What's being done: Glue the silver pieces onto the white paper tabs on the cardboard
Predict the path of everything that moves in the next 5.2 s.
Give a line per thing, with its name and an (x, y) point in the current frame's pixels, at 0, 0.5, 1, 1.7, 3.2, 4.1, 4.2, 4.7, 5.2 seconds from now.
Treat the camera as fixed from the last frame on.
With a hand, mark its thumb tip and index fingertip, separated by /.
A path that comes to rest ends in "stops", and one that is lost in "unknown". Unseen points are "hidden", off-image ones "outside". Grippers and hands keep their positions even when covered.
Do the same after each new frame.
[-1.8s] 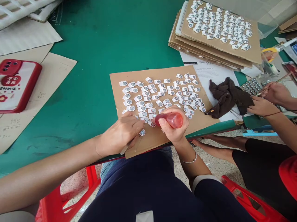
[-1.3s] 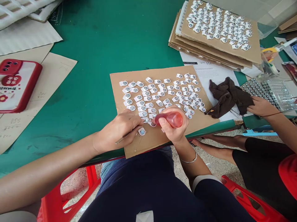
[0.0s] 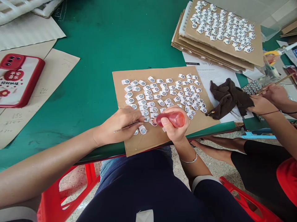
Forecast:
red glue squeeze bottle: (171, 120) (169, 120) (168, 120) (200, 90) (155, 94) (153, 95) (153, 95) (154, 94) (156, 94)
metal tweezers: (129, 126) (128, 121) (127, 118) (111, 109) (140, 141) stops
left hand: (141, 124)/(144, 125) (141, 123)/(143, 122) (141, 120)/(142, 121) (138, 108)/(137, 108) (146, 126)/(145, 127) (146, 125)/(144, 129) (146, 126)/(144, 129) (145, 125)/(143, 128) (146, 125)/(145, 126)
right hand: (162, 118)/(165, 115) (159, 119)/(164, 115) (158, 120)/(162, 114) (206, 82)/(193, 83) (142, 97)/(149, 94) (141, 99)/(148, 94) (141, 98)/(149, 94) stops

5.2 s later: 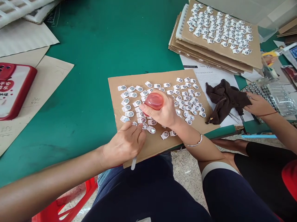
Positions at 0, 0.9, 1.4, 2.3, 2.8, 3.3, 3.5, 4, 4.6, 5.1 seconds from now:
red glue squeeze bottle: (153, 103) (175, 124) (170, 125) (166, 124) stops
metal tweezers: (137, 152) (129, 145) (127, 140) (127, 139) (126, 139) (127, 138) (127, 139) (126, 137) (126, 137) (125, 134)
left hand: (144, 135)/(143, 136) (135, 134)/(142, 134) (137, 131)/(140, 131) (137, 131)/(141, 130) stops
right hand: (138, 108)/(148, 102) (166, 124)/(174, 113) (159, 124)/(165, 117) (155, 124)/(161, 117) stops

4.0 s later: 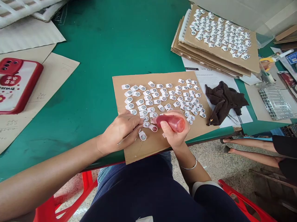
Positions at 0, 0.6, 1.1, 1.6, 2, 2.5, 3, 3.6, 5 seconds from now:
red glue squeeze bottle: (171, 123) (170, 122) (169, 123) (168, 123) (167, 124) (167, 124) (167, 124) (197, 69) (166, 90)
metal tweezers: (130, 134) (130, 133) (129, 131) (127, 125) (126, 122) (126, 122) (126, 122) (119, 111) (136, 136)
left hand: (139, 127)/(144, 127) (138, 126)/(143, 128) (139, 126)/(143, 126) (140, 122)/(142, 122) (138, 122)/(142, 121) (138, 122)/(142, 121) (138, 122)/(142, 121) (141, 109)/(139, 109) (142, 123)/(144, 126)
right hand: (162, 121)/(166, 116) (160, 121)/(165, 116) (160, 121)/(165, 116) (158, 122)/(163, 117) (157, 123)/(161, 117) (157, 124)/(161, 117) (156, 125)/(160, 117) (198, 59)/(186, 64) (155, 86)/(157, 90)

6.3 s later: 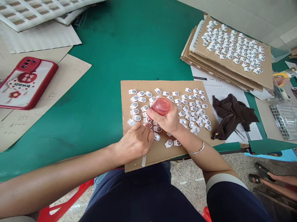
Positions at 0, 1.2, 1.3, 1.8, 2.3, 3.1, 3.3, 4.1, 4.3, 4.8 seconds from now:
red glue squeeze bottle: (160, 108) (162, 105) (162, 105) (161, 108) (162, 104) (176, 124) (174, 123) stops
metal tweezers: (147, 147) (146, 147) (145, 147) (145, 149) (141, 133) (133, 129) stops
left hand: (151, 134)/(147, 136) (151, 133)/(148, 136) (150, 133)/(147, 137) (150, 134)/(146, 138) (148, 126)/(149, 129) (145, 126)/(147, 128) stops
right hand: (146, 112)/(154, 109) (149, 107)/(156, 105) (148, 109)/(156, 105) (148, 112)/(155, 108) (149, 107)/(157, 107) (169, 121)/(174, 117) (167, 121)/(172, 116) (165, 122)/(170, 117) stops

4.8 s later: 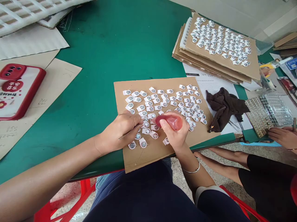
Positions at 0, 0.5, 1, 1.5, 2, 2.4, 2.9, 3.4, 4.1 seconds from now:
red glue squeeze bottle: (169, 121) (169, 122) (170, 123) (169, 123) (168, 123) (167, 123) (167, 124) (166, 124) (196, 73)
metal tweezers: (130, 131) (130, 129) (129, 126) (129, 125) (128, 121) (127, 120) (127, 118) (127, 119) (110, 106)
left hand: (141, 126)/(143, 129) (141, 125)/(144, 127) (139, 123)/(143, 124) (139, 123)/(142, 123) (139, 122)/(142, 122) (141, 121)/(141, 121) (140, 121)/(141, 122) (140, 121)/(141, 121) (136, 106)/(132, 106)
right hand: (161, 120)/(166, 116) (162, 121)/(165, 117) (162, 121)/(167, 116) (161, 121)/(166, 117) (161, 122)/(164, 117) (159, 122)/(163, 117) (158, 123)/(162, 117) (157, 124)/(161, 118) (208, 62)/(186, 68)

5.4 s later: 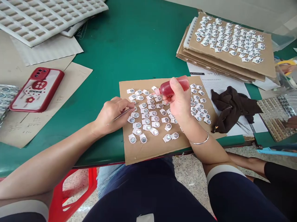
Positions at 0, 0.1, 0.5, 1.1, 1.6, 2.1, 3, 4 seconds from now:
red glue squeeze bottle: (174, 87) (174, 87) (168, 90) (165, 93) (159, 97) (155, 100) (155, 99) (157, 98)
metal tweezers: (121, 115) (123, 118) (129, 124) (132, 131) (140, 135) stops
left hand: (133, 111)/(134, 109) (135, 113)/(136, 111) (140, 118)/(142, 116) (140, 120)/(143, 120) (143, 122)/(143, 125) stops
right hand: (171, 79)/(169, 84) (172, 78)/(170, 85) (168, 81)/(165, 86) (160, 88)/(162, 89) (149, 98)/(154, 95) (145, 101)/(150, 98) (145, 100)/(151, 97) (146, 98)/(153, 96)

